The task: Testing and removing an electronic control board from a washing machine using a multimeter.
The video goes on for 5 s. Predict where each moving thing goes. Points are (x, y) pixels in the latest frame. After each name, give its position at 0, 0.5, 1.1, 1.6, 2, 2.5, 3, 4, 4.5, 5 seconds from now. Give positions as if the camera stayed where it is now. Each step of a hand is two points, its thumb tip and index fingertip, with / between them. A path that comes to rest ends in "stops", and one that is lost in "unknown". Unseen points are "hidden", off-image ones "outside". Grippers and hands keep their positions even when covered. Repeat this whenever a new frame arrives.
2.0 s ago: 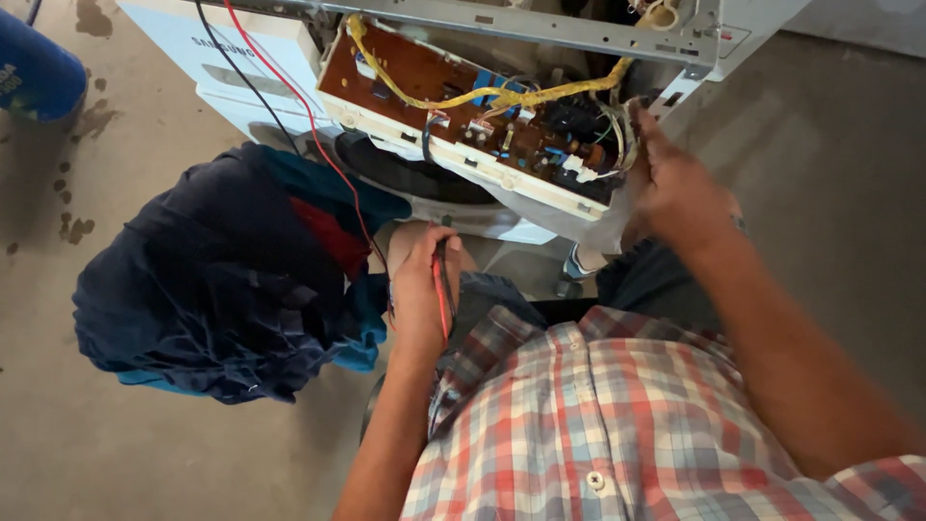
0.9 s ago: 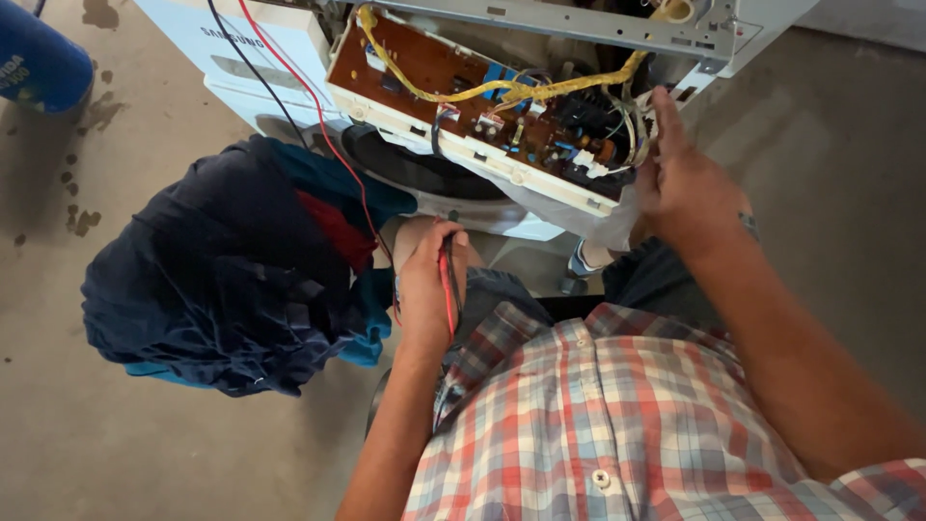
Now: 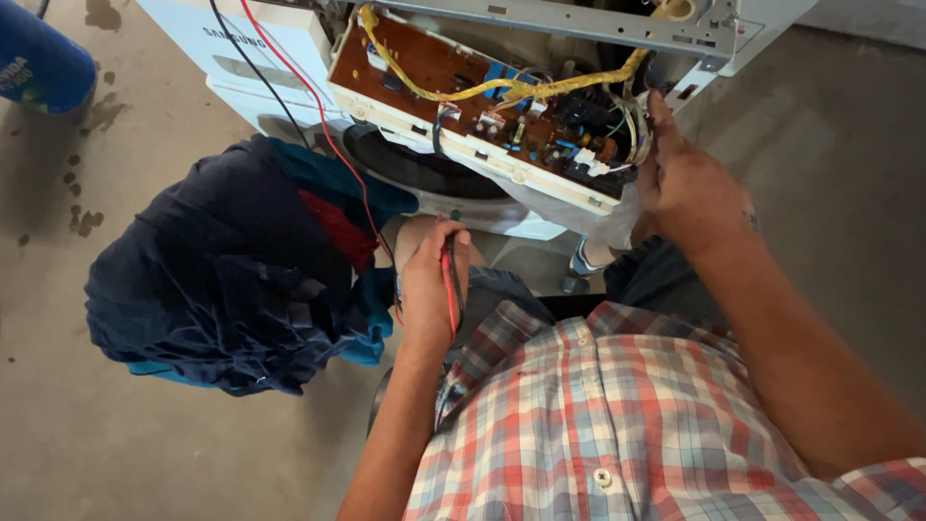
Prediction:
red multimeter probe: (447, 278) (449, 279) (449, 279) (449, 274) (450, 275) (450, 277) (453, 272) (433, 290) (440, 266) (476, 308)
black multimeter probe: (454, 269) (456, 270) (456, 270) (456, 267) (457, 268) (457, 269) (459, 263) (448, 242) (443, 232) (492, 272)
left hand: (465, 237)/(464, 230) (466, 237)/(465, 231) (465, 238)/(465, 230) (467, 237)/(465, 229) (466, 236)/(466, 229) (464, 239)/(467, 230) (466, 239)/(465, 231) (442, 245)/(445, 233) (448, 231)/(445, 223) (500, 294)/(494, 272)
right hand: (646, 158)/(658, 90) (646, 158)/(657, 91) (643, 166)/(652, 92) (654, 179)/(661, 70) (645, 171)/(653, 80) (644, 165)/(670, 79) (652, 170)/(665, 85) (658, 170)/(653, 107) (655, 195)/(651, 129) (684, 254)/(667, 202)

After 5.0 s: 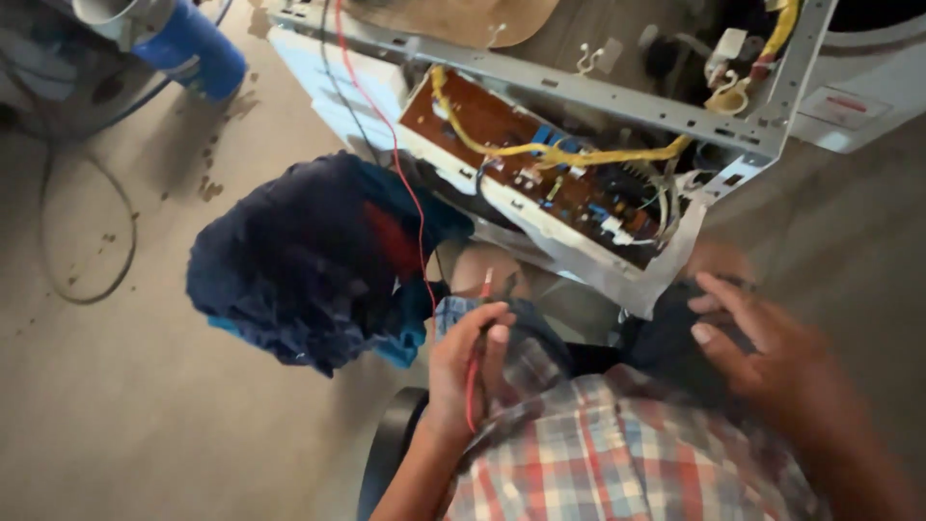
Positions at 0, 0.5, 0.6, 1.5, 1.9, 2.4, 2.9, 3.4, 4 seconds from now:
red multimeter probe: (479, 340) (589, 377) (598, 360) (559, 305) (532, 339) (533, 332) (530, 327) (531, 327) (607, 310)
black multimeter probe: (501, 311) (615, 322) (631, 306) (776, 305) (742, 245) (741, 244) (741, 239) (745, 231) (720, 242)
left hand: (501, 333)/(505, 311) (620, 413)/(625, 385) (626, 402)/(635, 359) (582, 310)/(577, 263) (555, 341)/(549, 295) (556, 329)/(552, 288) (555, 325)/(551, 284) (553, 326)/(550, 284) (637, 336)/(638, 298)
right hand: (701, 336)/(697, 281) (608, 400)/(600, 319) (617, 371)/(613, 315) (748, 305)/(749, 276) (720, 245)/(719, 216) (715, 231)/(718, 205) (716, 230)/(721, 205) (717, 212)/(718, 200) (703, 225)/(701, 207)

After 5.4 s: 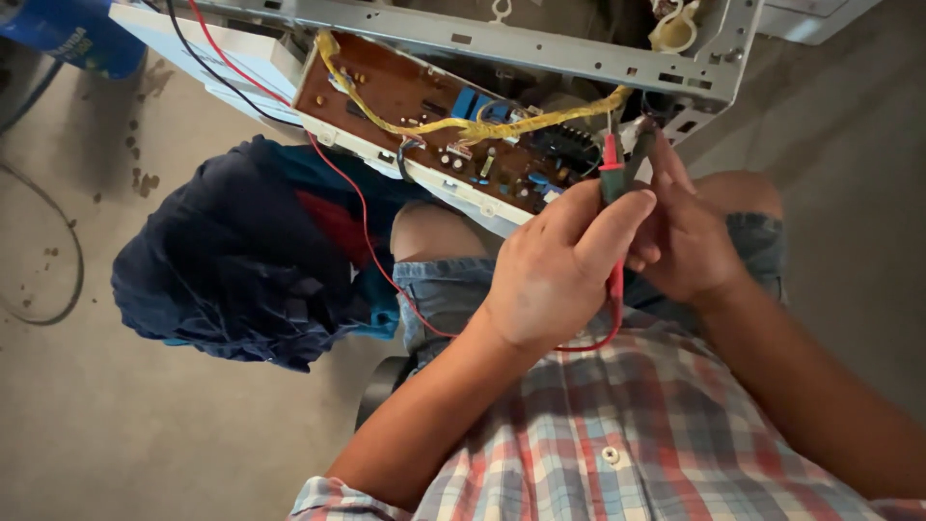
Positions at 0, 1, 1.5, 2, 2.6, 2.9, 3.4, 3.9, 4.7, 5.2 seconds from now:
red multimeter probe: (613, 195) (634, 226) (667, 198) (678, 206) (674, 233) (674, 233) (676, 235) (663, 234) (639, 237) (635, 240)
black multimeter probe: (639, 152) (652, 160) (660, 152) (654, 161) (641, 180) (641, 180) (639, 181) (632, 182) (611, 190) (615, 190)
left hand: (624, 246)/(636, 192) (635, 250)/(655, 234) (665, 247)/(684, 213) (660, 233)/(685, 222) (658, 244)/(668, 261) (659, 250)/(667, 260) (665, 253)/(669, 263) (646, 249)/(652, 261) (624, 245)/(632, 266) (622, 278)/(639, 262)
right hand: (660, 169)/(622, 140) (677, 182)/(675, 134) (739, 139)/(737, 119) (768, 144)/(779, 126) (720, 108)/(722, 100) (700, 119)/(703, 92) (696, 113)/(701, 108) (747, 160)/(741, 119) (735, 147)/(734, 120) (654, 136)/(665, 93)

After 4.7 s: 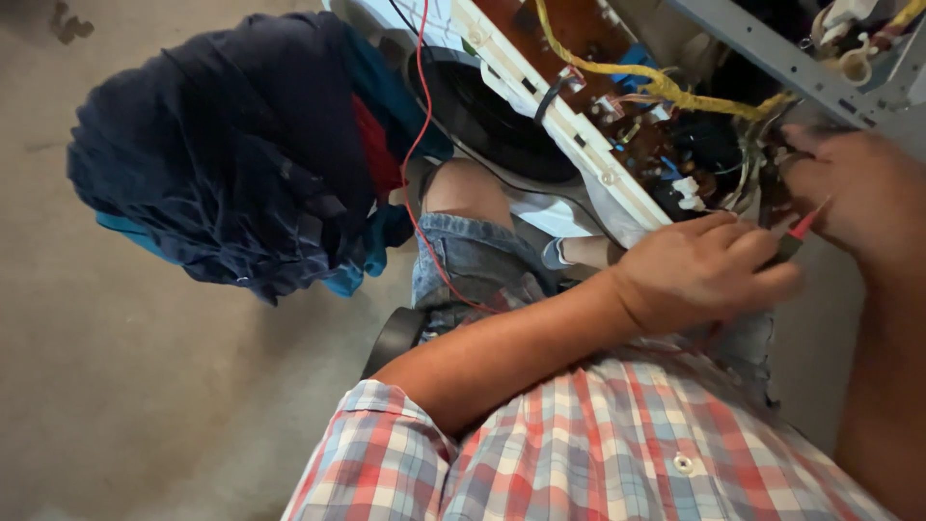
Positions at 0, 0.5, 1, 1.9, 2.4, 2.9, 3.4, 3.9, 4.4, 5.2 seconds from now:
red multimeter probe: (787, 246) (774, 248) (746, 252) (704, 332) (788, 226) (717, 203) (802, 108) (807, 128) (728, 174) (709, 164)
black multimeter probe: (768, 195) (769, 197) (756, 218) (734, 255) hidden hidden hidden hidden hidden hidden
control board in white plastic housing: (603, 95) (603, 95) (603, 95) (603, 95) (605, 125) (605, 110) (633, 148) (627, 179) (607, 184) (583, 190)
left hand: (762, 251)/(771, 271) (743, 282)/(773, 270) (698, 292)/(754, 275) (678, 310)/(667, 313) (685, 161)/(700, 129) (690, 116)/(692, 115) (712, 73)/(702, 67) (642, 155)/(632, 141) (636, 155)/(628, 149) (611, 161)/(609, 170)
right hand: (785, 200)/(789, 178) (767, 163)/(773, 130) (750, 217)/(774, 146) (695, 376)/(703, 298) (865, 259)/(826, 233) (774, 261)/(749, 215) (847, 166)/(823, 130) (877, 174)/(829, 158) (697, 238)/(721, 214) (681, 225)/(697, 192)

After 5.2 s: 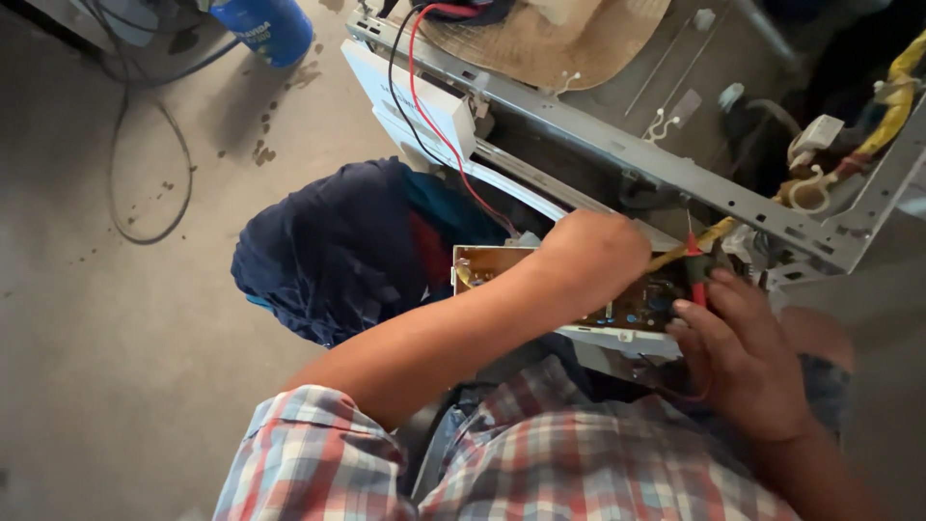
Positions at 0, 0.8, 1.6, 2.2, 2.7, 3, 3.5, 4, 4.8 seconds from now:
red multimeter probe: (697, 278) (665, 249) (670, 240) (670, 239) (671, 239) (674, 238) (687, 257) (719, 277) (638, 244)
control board in white plastic housing: (586, 294) (568, 239) (571, 238) (567, 239) (564, 241) (566, 237) (572, 248) (584, 244) (584, 244)
left hand: (613, 269)/(615, 276) (607, 212)/(609, 224) (617, 219)/(612, 222) (619, 198)/(612, 209) (619, 204)/(607, 212) (611, 222)/(612, 218) (535, 262)/(538, 253) (532, 327)/(547, 315) (535, 344)/(543, 339)
right hand: (677, 332)/(684, 304) (640, 299)/(648, 273) (631, 290)/(646, 263) (632, 290)/(645, 263) (632, 291)/(645, 263) (630, 291)/(649, 261) (650, 314)/(662, 286) (701, 340)/(715, 292) (657, 252)/(654, 247)

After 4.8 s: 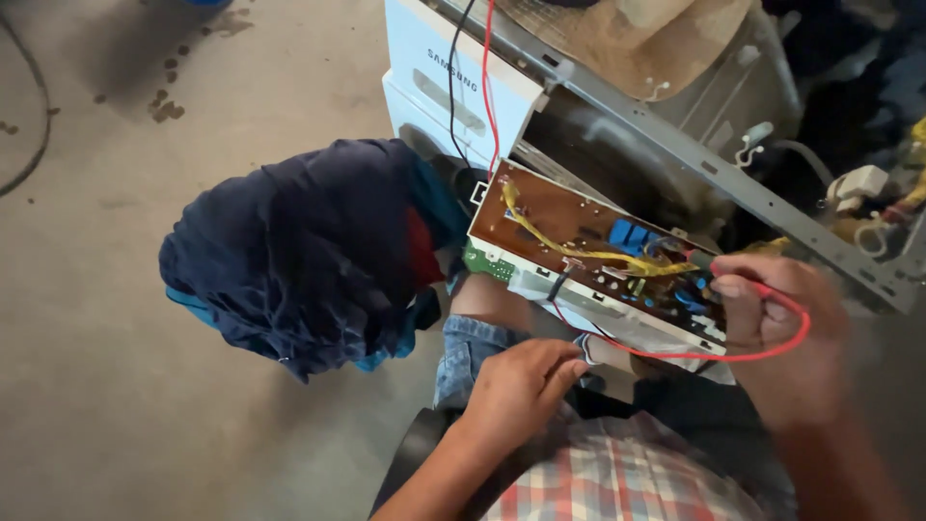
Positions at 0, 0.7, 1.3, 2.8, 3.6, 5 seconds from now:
red multimeter probe: (709, 263) (793, 225) outside outside stops
left hand: (580, 363)/(578, 356) (543, 245)/(543, 249) outside outside outside outside
right hand: (736, 274)/(723, 268) (812, 271)/(794, 239) outside outside outside outside

